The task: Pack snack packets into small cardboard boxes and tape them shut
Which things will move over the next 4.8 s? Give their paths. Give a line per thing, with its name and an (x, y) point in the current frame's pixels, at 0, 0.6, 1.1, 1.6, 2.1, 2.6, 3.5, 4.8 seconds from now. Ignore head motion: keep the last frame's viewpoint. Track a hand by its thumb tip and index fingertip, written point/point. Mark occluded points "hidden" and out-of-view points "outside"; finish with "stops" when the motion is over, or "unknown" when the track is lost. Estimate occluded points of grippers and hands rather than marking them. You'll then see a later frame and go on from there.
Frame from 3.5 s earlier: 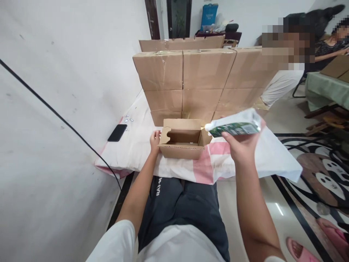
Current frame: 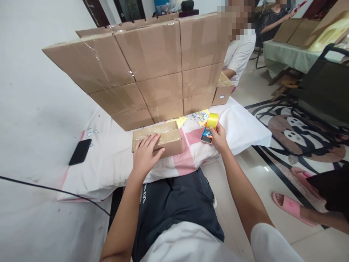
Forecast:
orange and blue tape dispenser with yellow roll: (210, 128) (195, 167) (191, 156) (199, 143) (195, 147) (197, 147) (195, 152) (190, 162)
strip of clear tape: hidden hidden hidden (193, 178) (191, 183) (191, 182) (186, 183) (183, 187)
left hand: (163, 149)/(161, 136) (193, 164)/(189, 140) (189, 166)/(190, 169) (190, 173)/(188, 186) (190, 179)/(190, 186) (190, 179)/(189, 186) (187, 176)/(184, 183) (191, 179)/(181, 188)
right hand: (208, 127)/(208, 124) (201, 160)/(187, 153) (197, 158)/(189, 156) (207, 142)/(195, 143) (197, 143)/(193, 145) (197, 145)/(195, 142) (199, 145)/(194, 146) (197, 147)/(193, 151)

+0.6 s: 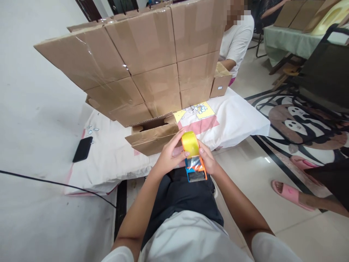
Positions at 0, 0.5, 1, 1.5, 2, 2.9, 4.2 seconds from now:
orange and blue tape dispenser with yellow roll: (193, 156) (189, 147) (196, 134) (192, 137) (194, 138) (193, 142) (188, 152)
strip of clear tape: hidden hidden (191, 167) (189, 172) (190, 171) (185, 172) (182, 176)
left hand: (190, 153)/(186, 130) (187, 156)/(188, 159) (188, 162)/(187, 175) (188, 168)/(189, 175) (189, 168)/(188, 175) (185, 166)/(183, 173) (189, 168)/(180, 177)
right hand: (198, 148)/(185, 143) (195, 147)/(187, 147) (204, 131)/(193, 134) (194, 133)/(190, 135) (195, 135)/(193, 133) (196, 135)/(192, 136) (195, 137)/(191, 142)

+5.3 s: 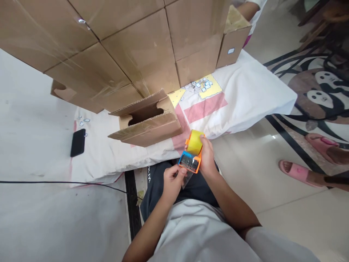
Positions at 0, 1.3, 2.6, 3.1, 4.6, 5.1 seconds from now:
orange and blue tape dispenser with yellow roll: (193, 151) (200, 97) stops
strip of clear tape: (186, 178) (151, 161) (145, 114) (146, 117) stops
left hand: (186, 167)/(185, 178) (151, 158)/(151, 153) (147, 129)/(139, 116) (159, 132)/(156, 118) (155, 141)/(157, 128) (158, 142)/(159, 127)
right hand: (199, 134)/(195, 138) (203, 89)/(208, 84) (146, 105)/(147, 106) (158, 97)/(162, 86) (184, 124)/(181, 119) (180, 130)/(174, 125)

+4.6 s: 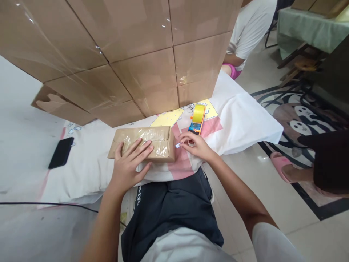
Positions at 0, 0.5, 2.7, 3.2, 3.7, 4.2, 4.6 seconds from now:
small cardboard box: (61, 107) (61, 107) (61, 107) (60, 101) (53, 104) (52, 158) (105, 138)
white snack packet: hidden hidden (60, 100) (69, 92) (70, 97) (84, 149) (124, 153)
left hand: (149, 162)/(153, 149) (151, 163)/(154, 148) (92, 152)/(93, 148) (47, 104)/(55, 108) unknown
right hand: (180, 146)/(178, 141) (175, 152)/(170, 146) unknown

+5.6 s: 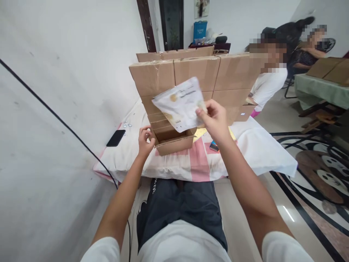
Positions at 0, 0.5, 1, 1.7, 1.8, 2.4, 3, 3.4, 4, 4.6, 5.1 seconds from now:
orange and blue tape dispenser with yellow roll: (216, 145) (216, 145) (216, 145) (216, 145) (216, 145) (216, 145) (216, 145) (216, 138) (210, 141) (202, 145) (205, 144)
white snack packet: (180, 106) (168, 140) (177, 138) hidden hidden hidden hidden hidden hidden hidden hidden
left hand: (155, 139)/(152, 137) (151, 141)/(146, 133) (154, 146)/(155, 132) (159, 139)/(148, 129) (159, 139)/(148, 128) (165, 135)/(158, 118) (180, 146)/(176, 132) (180, 143)/(176, 130) (180, 143)/(175, 129) (198, 154)/(196, 149) (202, 149)/(203, 155)
right hand: (195, 111)/(200, 116) (176, 139)/(176, 140) (198, 127)/(197, 124) (190, 131)/(184, 131) unknown

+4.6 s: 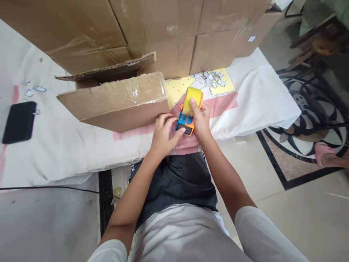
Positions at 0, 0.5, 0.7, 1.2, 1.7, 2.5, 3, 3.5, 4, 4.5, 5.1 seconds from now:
orange and blue tape dispenser with yellow roll: (189, 111) (194, 109) (196, 107) (203, 119) (215, 145) (212, 156) (212, 173) (214, 103) (208, 100) stops
strip of clear tape: hidden (189, 130) (188, 139) (188, 155) (194, 174) (195, 184) (178, 176) (153, 166) (114, 150) (94, 132) (110, 88)
left hand: (184, 129)/(180, 119) (191, 122)/(192, 130) (188, 140)/(190, 148) (186, 152)/(183, 161) (190, 165)/(186, 171) (192, 177)/(187, 184) (168, 165)/(173, 173) (139, 155)/(135, 133) (128, 154)/(128, 134) (102, 140)/(107, 128) (121, 107)/(111, 81)

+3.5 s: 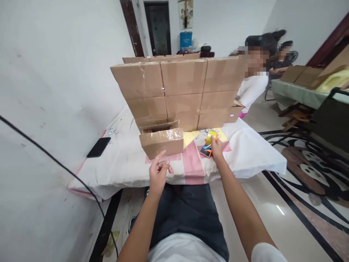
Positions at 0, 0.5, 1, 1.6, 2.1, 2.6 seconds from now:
strip of clear tape: (174, 163) (162, 151) (155, 145) (162, 132) stops
left hand: (168, 158)/(166, 152) (165, 155)/(164, 150) (153, 151)/(153, 148) (161, 140)/(159, 129) (163, 142)/(160, 132) (162, 143)/(163, 135)
right hand: (212, 133)/(212, 138) (162, 143)/(160, 145) (158, 139)/(158, 142) (161, 129)/(165, 129) (161, 128)/(162, 128) (163, 129)/(164, 129)

